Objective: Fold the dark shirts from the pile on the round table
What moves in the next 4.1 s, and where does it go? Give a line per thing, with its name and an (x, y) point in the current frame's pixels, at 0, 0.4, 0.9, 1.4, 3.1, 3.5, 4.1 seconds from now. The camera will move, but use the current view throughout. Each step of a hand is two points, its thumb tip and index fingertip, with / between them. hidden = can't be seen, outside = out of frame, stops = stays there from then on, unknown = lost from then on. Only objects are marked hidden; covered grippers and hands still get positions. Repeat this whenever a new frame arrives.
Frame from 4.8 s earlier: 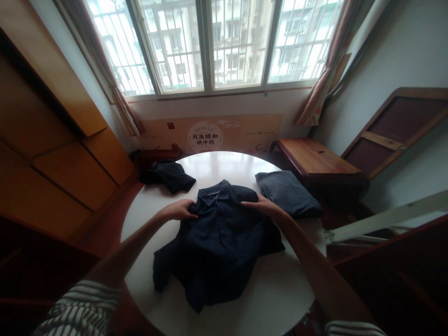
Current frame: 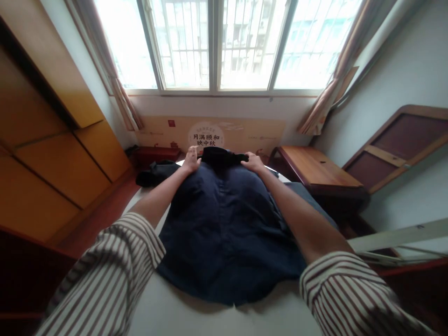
navy button-up shirt: (225, 217) (222, 217) (222, 218) (222, 222) (219, 226) stops
left hand: (202, 158)/(206, 145) (185, 276)/(192, 253) (164, 277)/(169, 264) (145, 273)/(162, 271) (182, 160)/(176, 159) unknown
right hand: (235, 161)/(237, 155) (275, 291)/(266, 261) (299, 285)/(281, 273) (321, 282)/(296, 265) (189, 289)/(184, 253) (190, 323)/(171, 280) outside/(160, 320)

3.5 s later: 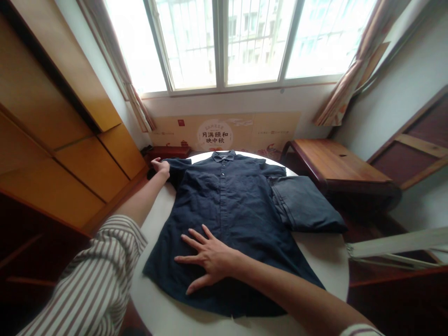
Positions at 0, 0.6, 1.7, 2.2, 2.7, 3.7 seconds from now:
right hand: (190, 297)/(175, 261) (187, 327)/(165, 292) (269, 169)/(273, 170) (267, 157)/(270, 159) (269, 156)/(271, 158) (242, 196)/(245, 187)

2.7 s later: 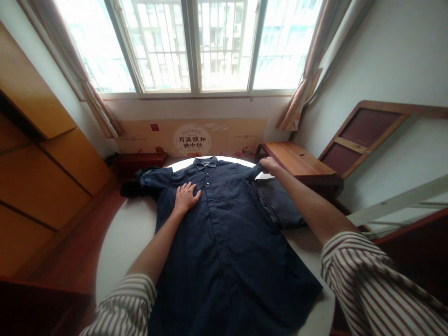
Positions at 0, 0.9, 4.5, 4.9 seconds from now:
right hand: (251, 160)/(253, 161) (231, 201)/(232, 192) outside (260, 320)/(245, 304)

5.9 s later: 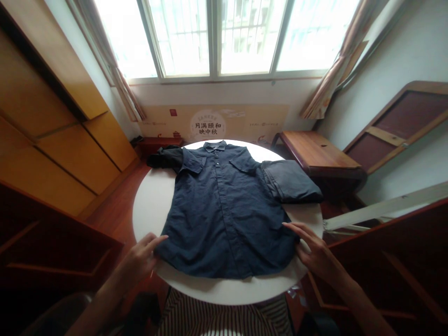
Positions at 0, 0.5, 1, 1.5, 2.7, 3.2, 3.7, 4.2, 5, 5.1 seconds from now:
navy button-up shirt: (224, 203) (216, 206) (216, 210) (217, 212) (213, 211) (214, 206) stops
left hand: (154, 251)/(168, 238) (132, 253)/(139, 248) (136, 262)/(137, 269) (139, 271)/(135, 272) unknown
right hand: (297, 240)/(283, 225) (313, 267)/(285, 253) (318, 271)/(292, 246) (309, 279)/(292, 253) (232, 147)/(234, 146) (236, 144)/(236, 144) (219, 182)/(221, 172) (237, 273)/(229, 236) (201, 193)/(199, 185) (198, 190)/(196, 184)

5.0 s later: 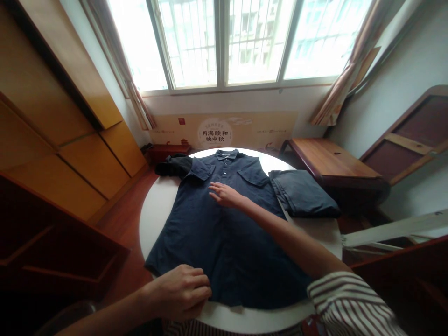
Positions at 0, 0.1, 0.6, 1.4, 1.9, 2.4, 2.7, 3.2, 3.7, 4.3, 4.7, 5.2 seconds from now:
navy button-up shirt: (224, 218) (224, 218) (224, 218) (223, 216) (223, 214) (223, 216) (223, 216) (224, 218) (226, 219) (229, 190) (231, 193) (227, 189)
left hand: (203, 297)/(205, 299) (204, 279)/(208, 281) (215, 209)/(217, 201) (150, 258)/(160, 245) (160, 275)/(179, 270) (166, 283)/(184, 276) (167, 281)/(184, 273) (175, 281)/(185, 281) (157, 206)/(169, 208) (207, 155)/(208, 157) (210, 157)/(210, 155) (192, 206)/(200, 204)
right hand: (208, 203)/(206, 196) (205, 201)/(203, 194) (203, 310)/(186, 271) (314, 285)/(297, 269) (324, 285)/(305, 272) (300, 296)/(279, 282) (304, 296)/(281, 279) (299, 305)/(277, 287) (329, 247)/(304, 235) (257, 161)/(254, 163) (252, 162)/(247, 160) (276, 220)/(263, 213)

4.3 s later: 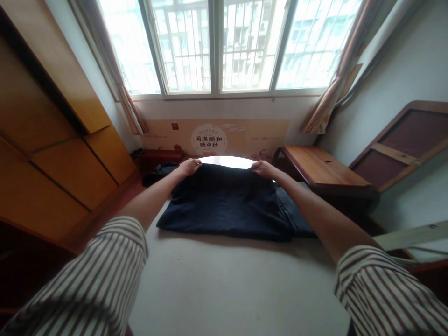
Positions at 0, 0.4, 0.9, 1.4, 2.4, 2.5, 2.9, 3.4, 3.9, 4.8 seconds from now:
navy button-up shirt: (224, 202) (226, 204) (222, 201) (219, 231) (218, 254) (218, 254) (218, 258) (218, 253) (219, 255) (219, 258)
left hand: (201, 165)/(201, 167) (204, 166)/(204, 164) (182, 225)/(192, 221) (155, 274)/(175, 267) (182, 213)/(186, 202) (177, 212)/(180, 202) (170, 207)/(166, 207) (170, 201)/(166, 203) (198, 197)/(197, 200) (189, 209)/(193, 199)
right hand: (253, 172)/(250, 173) (248, 172)/(243, 170) (276, 240)/(262, 232) (296, 297)/(273, 281) (246, 219)/(252, 206) (246, 219)/(253, 205) (193, 293)/(183, 265) outside/(156, 320) (150, 321)/(142, 283) (252, 227)/(264, 213)

